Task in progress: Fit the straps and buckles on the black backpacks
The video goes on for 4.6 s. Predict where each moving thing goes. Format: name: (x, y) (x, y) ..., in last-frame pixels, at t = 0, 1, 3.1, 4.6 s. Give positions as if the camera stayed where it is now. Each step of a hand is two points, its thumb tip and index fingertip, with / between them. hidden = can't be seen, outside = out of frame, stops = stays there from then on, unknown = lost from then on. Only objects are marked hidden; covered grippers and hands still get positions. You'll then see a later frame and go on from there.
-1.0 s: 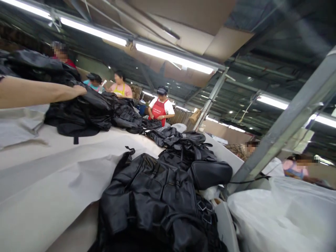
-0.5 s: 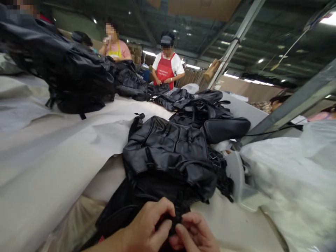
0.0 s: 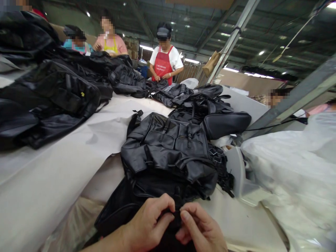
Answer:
black leather backpack: (165, 168) (166, 169) (167, 162) (166, 159)
left hand: (168, 214)/(172, 218) (174, 243)/(178, 219) (162, 190)/(164, 194) (164, 160)/(173, 160)
right hand: (180, 210)/(178, 217) (192, 218)/(185, 226) (183, 167)/(177, 166) (171, 165)/(177, 174)

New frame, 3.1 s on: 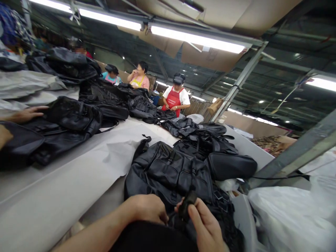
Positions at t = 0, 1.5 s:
left hand: (162, 230)/(163, 236) (167, 193)/(175, 195)
right hand: (188, 205)/(180, 203) (174, 200)/(179, 213)

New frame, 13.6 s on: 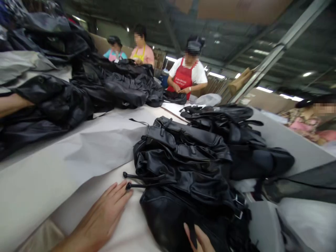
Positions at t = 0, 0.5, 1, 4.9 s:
black leather backpack: hidden (181, 181) (182, 181) (169, 170)
left hand: (119, 206)/(135, 193) (160, 209)/(172, 200) (175, 164)/(179, 164) (179, 169)/(183, 179)

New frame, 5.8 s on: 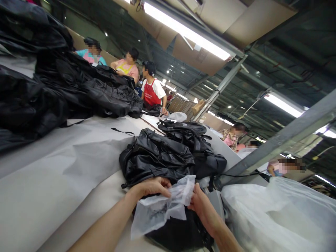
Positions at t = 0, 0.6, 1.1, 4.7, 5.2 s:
black leather backpack: (160, 175) (160, 173) (162, 172) (168, 177) (166, 181)
small translucent white plastic bag: (163, 206) (176, 215) (172, 217) hidden hidden
left hand: (170, 200)/(170, 194) (167, 187)/(168, 186) (169, 176)/(169, 177) (155, 175)/(160, 179) (161, 173)/(169, 170)
right hand: (188, 185)/(184, 190) (198, 218)/(202, 222) (153, 232)/(159, 196) (173, 185)/(168, 181) (188, 189)/(186, 178)

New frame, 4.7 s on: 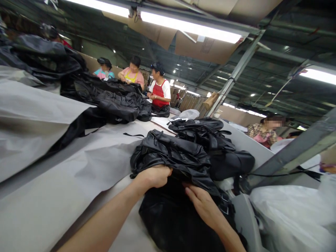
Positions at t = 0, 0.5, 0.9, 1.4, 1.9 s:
black leather backpack: (178, 178) (176, 183) (177, 185) (177, 183) (176, 187)
left hand: (164, 176)/(170, 181) (170, 174)/(178, 171) (169, 178)/(175, 177) (165, 173)/(169, 165) (165, 177)/(167, 161)
right hand: (186, 186)/(180, 183) (203, 191)/(201, 179) unknown

